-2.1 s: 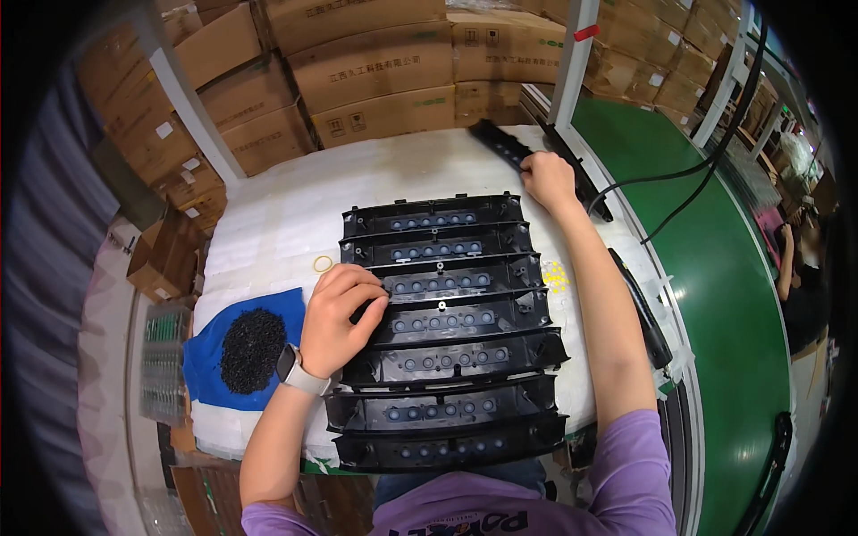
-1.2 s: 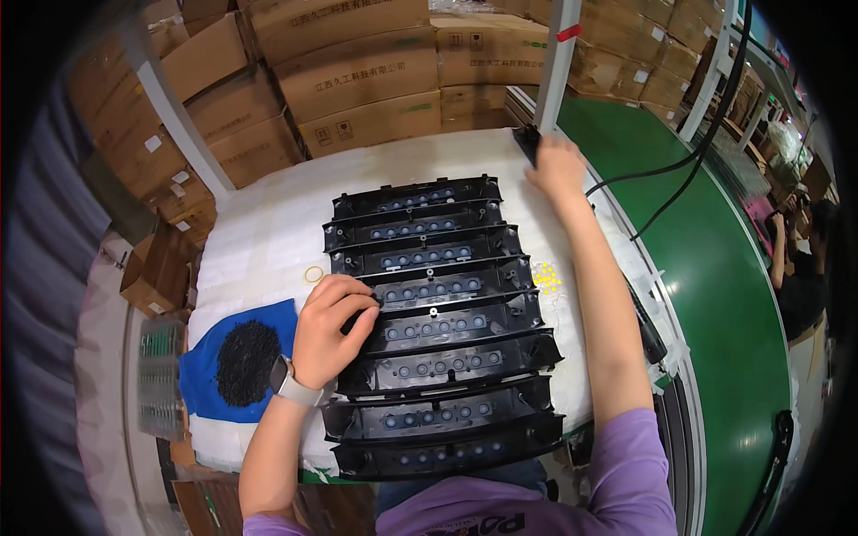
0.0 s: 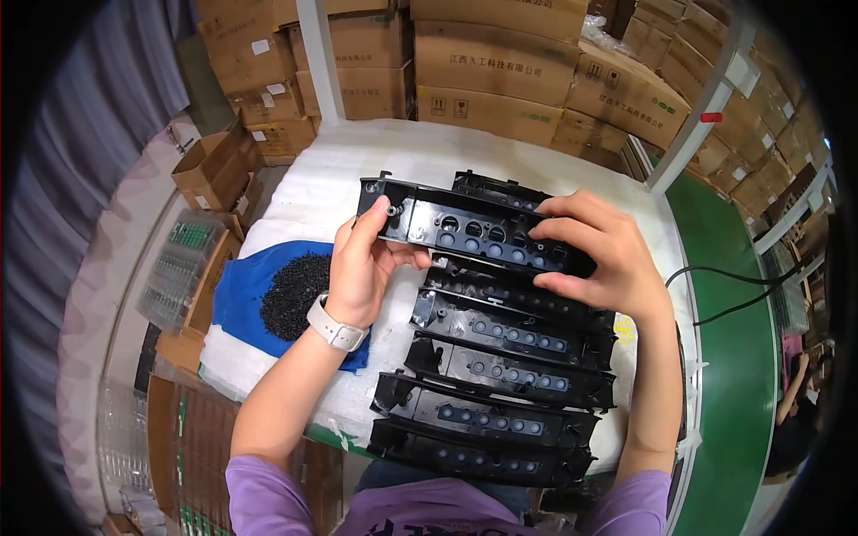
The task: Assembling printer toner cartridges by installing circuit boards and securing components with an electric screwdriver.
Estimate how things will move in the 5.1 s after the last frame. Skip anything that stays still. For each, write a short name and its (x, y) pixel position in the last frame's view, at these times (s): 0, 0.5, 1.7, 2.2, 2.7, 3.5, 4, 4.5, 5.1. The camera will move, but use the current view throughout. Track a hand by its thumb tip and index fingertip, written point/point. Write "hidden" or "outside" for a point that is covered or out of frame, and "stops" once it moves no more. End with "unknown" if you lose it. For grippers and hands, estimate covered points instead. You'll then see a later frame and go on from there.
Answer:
long black plastic housing: (483, 232) (487, 262) (491, 261) (488, 255) (486, 244) (528, 173) (529, 177) (477, 207) (482, 243)
bunch of green circuit boards: hidden hidden hidden hidden hidden hidden (207, 532) (207, 532) outside
left hand: (376, 195)/(419, 216) (399, 221)/(419, 240) (407, 226)/(420, 233) (400, 221)/(413, 225) (395, 218)/(409, 218) (423, 230)/(419, 220) (208, 305)/(197, 289) outside outside
right hand: (549, 277)/(547, 229) (530, 258)/(537, 250) (515, 272)/(521, 270) (533, 263)/(535, 250) (542, 265)/(548, 250) (561, 196)/(559, 185) (580, 201)/(580, 198) (506, 230)/(506, 221) (285, 473)/(258, 468)

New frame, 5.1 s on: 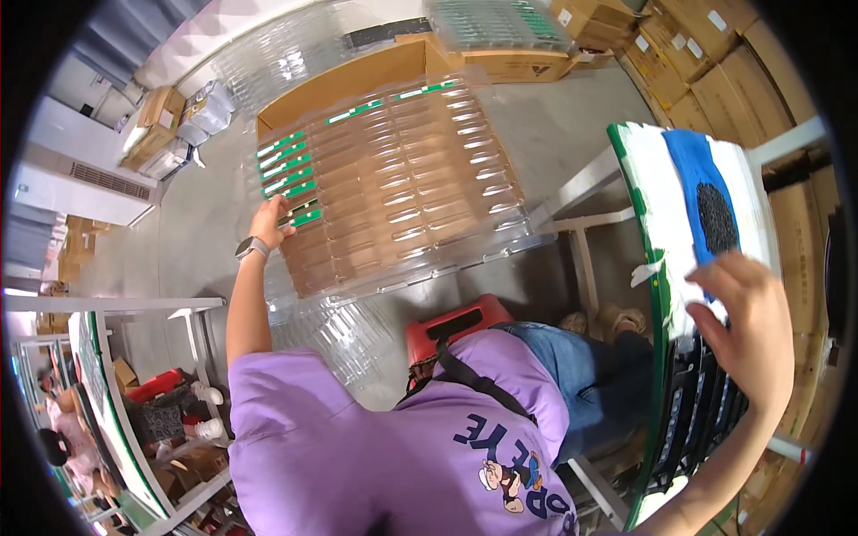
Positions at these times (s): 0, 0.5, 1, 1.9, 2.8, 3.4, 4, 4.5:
bunch of green circuit boards: (300, 209) (299, 191) (296, 170) (293, 173) (297, 162) (296, 152) (295, 143) (300, 128)
left hand: (294, 229)/(286, 209) (289, 207)/(281, 198) (281, 189)/(291, 169) (290, 189)/(284, 171) (287, 178)/(286, 160) (280, 166)/(284, 148) (274, 159)/(284, 138) (273, 141)/(280, 122)
right hand: (703, 309)/(709, 284) (518, 279)/(514, 254) (490, 293)/(492, 274) (488, 301)/(490, 288) (490, 308)/(490, 299) stops

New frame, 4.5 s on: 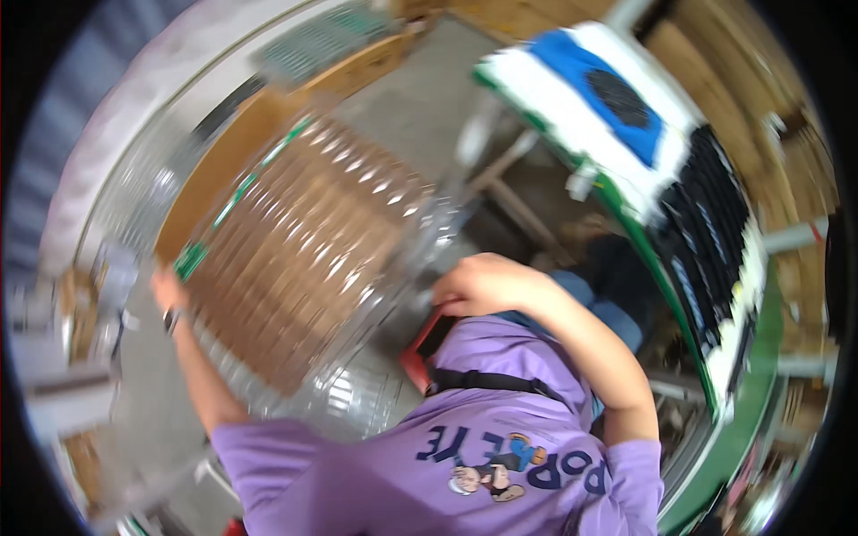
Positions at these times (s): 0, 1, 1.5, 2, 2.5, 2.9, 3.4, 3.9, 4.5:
bunch of green circuit boards: (189, 261) (182, 263) (184, 270) (233, 205) (233, 202) (239, 207) (219, 202) (283, 135) (287, 127)
left hand: (175, 287)/(171, 266) (181, 278)/(171, 261) (176, 293)/(173, 277) (216, 224)/(216, 213) (218, 222)/(218, 203) (232, 222)/(224, 201) (215, 217)/(204, 205) (275, 148)/(266, 140) (272, 145)/(266, 131)
right hand: (452, 311)/(442, 301) (430, 329)/(422, 319) (444, 333)/(435, 323) (443, 334)/(434, 325) (440, 338)/(432, 334) (437, 334)/(430, 335) (439, 330)/(430, 334) (438, 327)/(430, 329) (427, 315)/(423, 314)

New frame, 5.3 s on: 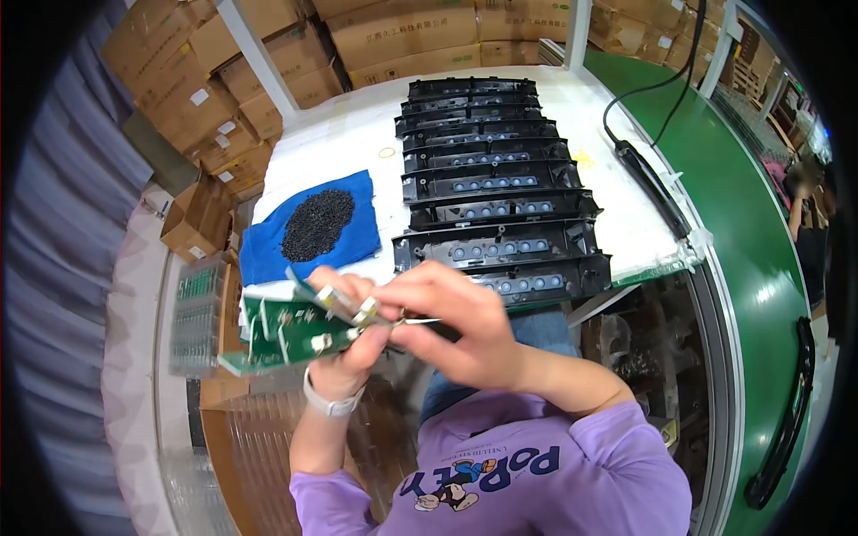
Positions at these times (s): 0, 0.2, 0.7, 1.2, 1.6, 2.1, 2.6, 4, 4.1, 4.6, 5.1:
bunch of green circuit boards: (315, 328) (367, 278) (389, 260) (382, 141) (398, 53) (371, 53) (377, 54) (388, 59) (388, 58) (393, 62) (399, 83)
narrow green circuit board: hidden (425, 273) (450, 256) (521, 67) (475, 73) (481, 90) (481, 95) (473, 108) (470, 106) (470, 110) (462, 75)
left hand: (386, 331)/(344, 300) (437, 296)/(407, 264) (459, 268)/(429, 250) (406, 132)/(410, 139) (421, 45)/(425, 46) (395, 51)/(393, 57) (404, 56)/(402, 58) (422, 62)/(414, 62) (423, 62)/(415, 61) (431, 67)/(422, 66) (416, 73)/(425, 75)
right hand: (397, 333)/(374, 287) (456, 291)/(447, 255) (478, 276)/(482, 262) (530, 66)/(528, 72) (477, 62)/(481, 69) (489, 84)/(497, 88) (487, 88)/(496, 91) (480, 109)/(482, 103) (477, 108)/(479, 102) (477, 110)/(479, 103) (442, 81)/(434, 65)

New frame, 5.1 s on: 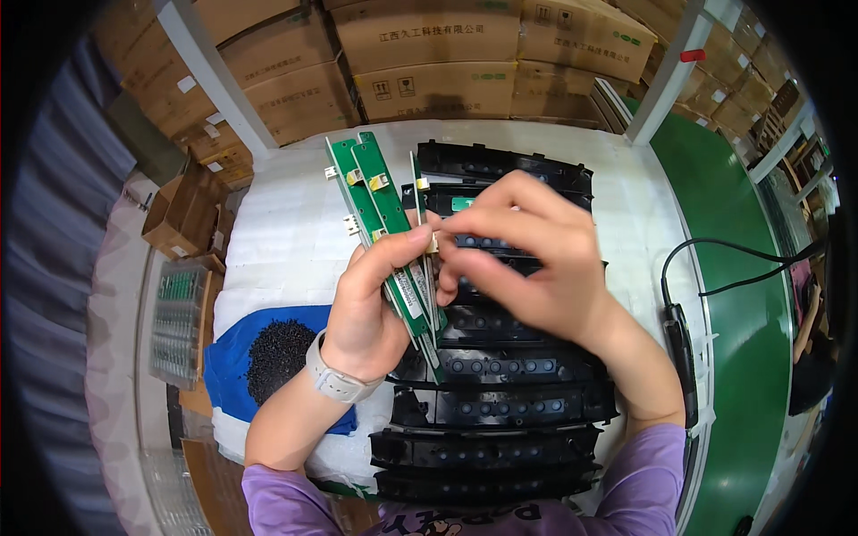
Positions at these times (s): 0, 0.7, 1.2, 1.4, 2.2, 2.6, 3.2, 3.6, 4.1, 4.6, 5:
bunch of green circuit boards: (389, 241) (385, 245) (376, 234) (383, 237) (410, 243) (413, 248) (420, 242) (379, 233) (374, 227) (399, 241) (440, 257)
narrow green circuit board: (424, 241) (489, 180) (488, 241) stops
narrow green circuit board: hidden hidden hidden hidden hidden (444, 238) (453, 237) (503, 264) (503, 277) stops
left hand: (421, 233)/(437, 218) (418, 226)/(421, 218) (397, 213)/(406, 219) (406, 219)/(410, 223) (413, 211)/(434, 227) (428, 228)/(451, 232) (444, 230)/(468, 236) (379, 200)/(397, 206) (376, 197)/(394, 203) (400, 211)/(436, 209) (439, 247)/(471, 240)
right hand: (464, 252)/(456, 222) (501, 193)/(491, 193) (502, 241)/(508, 239) (502, 239)/(511, 239) (494, 224)/(507, 217) (464, 236)/(456, 229) (468, 233)/(454, 242) (524, 269)/(526, 263) (521, 279)/(522, 274) (502, 273)/(515, 265) (487, 254)/(490, 242)

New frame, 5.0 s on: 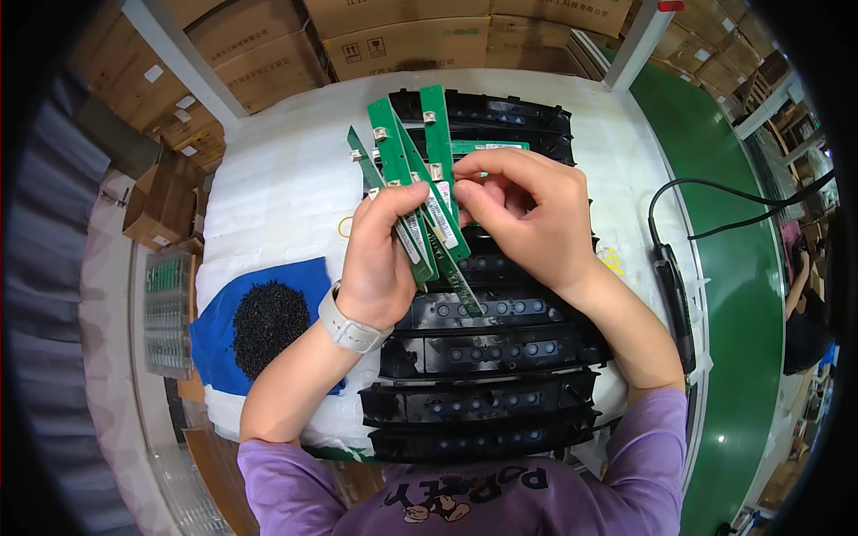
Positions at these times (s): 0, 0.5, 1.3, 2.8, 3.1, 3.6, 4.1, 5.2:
bunch of green circuit boards: (413, 194) (414, 206) (325, 167) (415, 204) (433, 231) (376, 184) (369, 185) (425, 223)
narrow green circuit board: (441, 163) (451, 166) (490, 266) hidden (492, 261) stops
narrow green circuit board: hidden hidden hidden (388, 206) (397, 162) (504, 307) (489, 305) hidden
left hand: (411, 183)/(444, 175) (433, 183)/(450, 171) (330, 131)/(341, 119) (380, 155)/(425, 163) (374, 139)/(455, 147) (358, 135)/(377, 125) (342, 132)/(371, 127) (403, 148)/(442, 159)
right hand: (462, 186)/(463, 174) (454, 181)/(466, 186) (511, 266)/(514, 261) (405, 218)/(412, 197) (424, 172)/(426, 165) (524, 315)/(522, 307) (503, 313)/(512, 309) (450, 178)/(454, 172)

